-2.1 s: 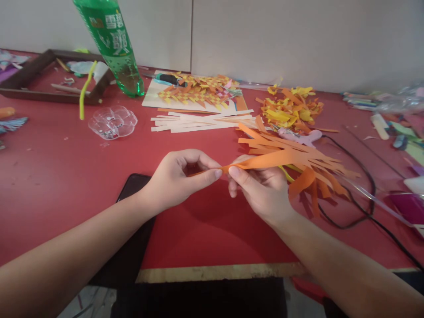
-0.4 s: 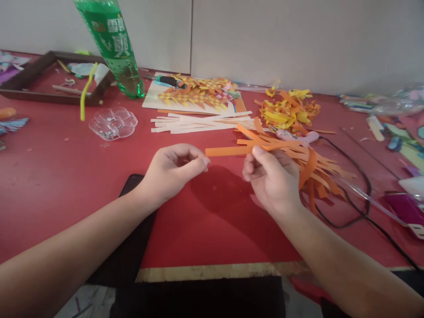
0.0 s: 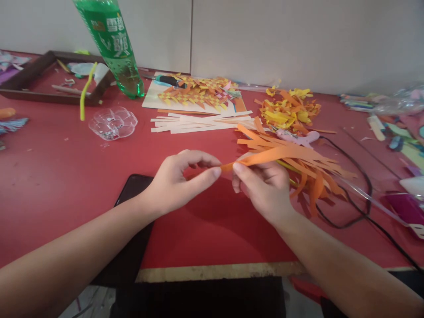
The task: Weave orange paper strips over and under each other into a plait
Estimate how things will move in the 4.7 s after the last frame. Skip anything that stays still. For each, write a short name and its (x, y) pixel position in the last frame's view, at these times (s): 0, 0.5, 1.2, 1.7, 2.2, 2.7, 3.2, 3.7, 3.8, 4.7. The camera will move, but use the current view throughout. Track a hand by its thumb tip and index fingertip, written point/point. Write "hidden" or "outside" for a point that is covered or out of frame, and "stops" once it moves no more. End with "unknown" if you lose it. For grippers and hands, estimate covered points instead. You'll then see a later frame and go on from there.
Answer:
orange paper strip: (277, 154) (272, 161) (283, 144) (272, 158) (271, 147) (275, 144) (271, 156) (270, 154) (269, 153) (256, 146)
left hand: (218, 168)/(218, 167) (220, 179)/(218, 184) (201, 152)/(198, 158) (224, 183)/(224, 191) (215, 166)/(212, 176) (203, 150)/(203, 151) (224, 177)/(216, 180) (225, 175)/(216, 180) (225, 176)/(215, 180) (228, 183)/(221, 188)
right hand: (234, 162)/(236, 171) (222, 171)/(226, 180) (252, 146)/(255, 158) (221, 174)/(225, 183) (241, 153)/(244, 162) (245, 151)/(249, 160) (231, 170)/(233, 176) (232, 167)/(236, 177) (232, 166)/(235, 175) (226, 172)/(228, 179)

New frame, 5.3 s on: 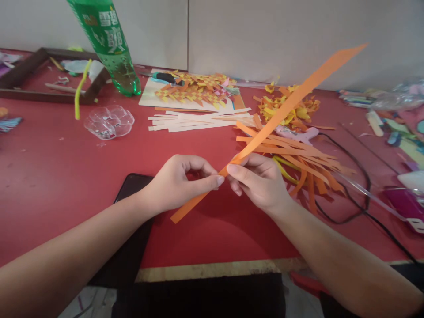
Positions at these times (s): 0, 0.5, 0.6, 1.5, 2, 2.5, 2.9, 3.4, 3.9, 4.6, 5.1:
orange paper strip: (256, 141) (252, 141) (251, 144) (233, 162) (229, 166) (228, 168) (220, 179) (211, 192) stops
left hand: (223, 182)/(217, 186) (223, 182)/(214, 187) (224, 184)/(217, 187) (223, 182)/(210, 190) (223, 181)/(215, 188) (222, 181)/(212, 190) (222, 183)/(211, 191) (225, 182)/(215, 194) (225, 183)/(217, 194) (224, 185)/(219, 195) (225, 184)/(222, 192)

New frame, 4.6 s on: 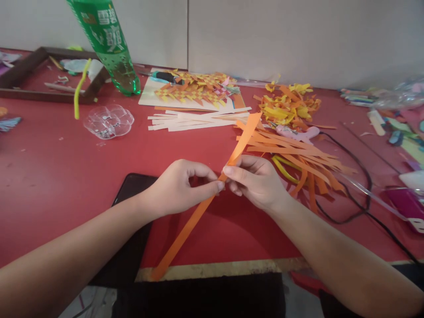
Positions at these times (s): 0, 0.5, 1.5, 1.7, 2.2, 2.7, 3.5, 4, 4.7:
orange paper strip: (210, 197) (209, 195) (203, 200) (198, 206) (196, 209) (191, 215) (184, 229) (184, 230) (177, 232)
right hand: (222, 169)/(229, 178) (225, 166)/(227, 174) (225, 168)/(235, 175) (222, 174)/(230, 179) (227, 172)/(236, 176) (225, 169)/(235, 177) (225, 169)/(237, 176) (223, 172)/(235, 180) (226, 173)/(239, 177)

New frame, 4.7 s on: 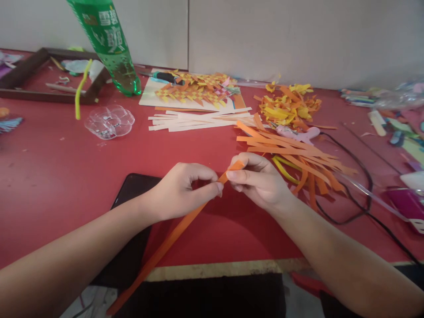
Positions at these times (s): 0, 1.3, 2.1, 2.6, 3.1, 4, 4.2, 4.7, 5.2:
orange paper strip: (177, 232) (235, 191) (254, 213) (262, 239) (257, 237) (228, 194) (234, 195) (220, 179) (205, 162)
left hand: (222, 184)/(216, 199) (212, 152)/(205, 154) (216, 158)/(213, 162) (222, 176)/(218, 181) (223, 177)/(220, 178) (180, 131)/(177, 139) (205, 143)/(198, 146) (222, 167)/(216, 168) (224, 171)/(219, 173)
right hand: (226, 173)/(239, 177) (218, 172)/(224, 182) (220, 172)/(225, 177) (221, 173)/(225, 176) (223, 175)/(227, 178) (223, 184)/(225, 184) (224, 178)/(228, 179) stops

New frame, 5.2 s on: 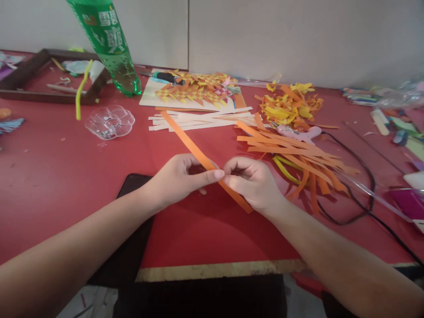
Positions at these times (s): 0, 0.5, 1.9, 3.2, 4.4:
orange paper strip: (205, 162) (173, 137) (244, 207) (256, 239) (255, 236)
left hand: (224, 172)/(219, 174) (198, 137)/(193, 147) (204, 144)/(199, 142) (224, 182)/(218, 184) (225, 178)/(218, 179)
right hand: (223, 179)/(226, 179) (225, 174)/(229, 176) (229, 186)/(248, 191) (223, 178)/(226, 181) (225, 177)/(229, 180)

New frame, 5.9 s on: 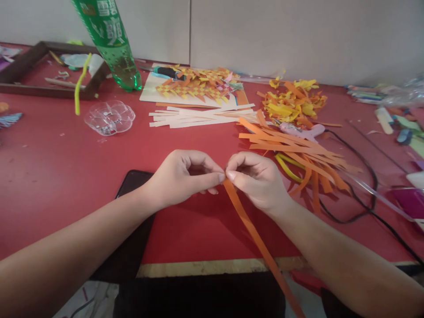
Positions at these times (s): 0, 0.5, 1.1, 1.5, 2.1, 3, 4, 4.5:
orange paper strip: (260, 241) (252, 222) (244, 205) (221, 168) (220, 169) (168, 128) (251, 198) (252, 202)
left hand: (228, 178)/(220, 180) (218, 154)/(211, 161) (231, 173)/(220, 172) (205, 136)/(192, 149) (225, 165)/(215, 168) (155, 116)/(145, 129) (210, 148)/(205, 131) (212, 151)/(208, 142)
right hand: (226, 172)/(230, 176) (228, 173)/(233, 176) (228, 174)/(234, 177) (229, 174)/(235, 177) (228, 175)/(234, 178) (236, 170)/(242, 172) (232, 169)/(239, 181) (229, 167)/(229, 180)

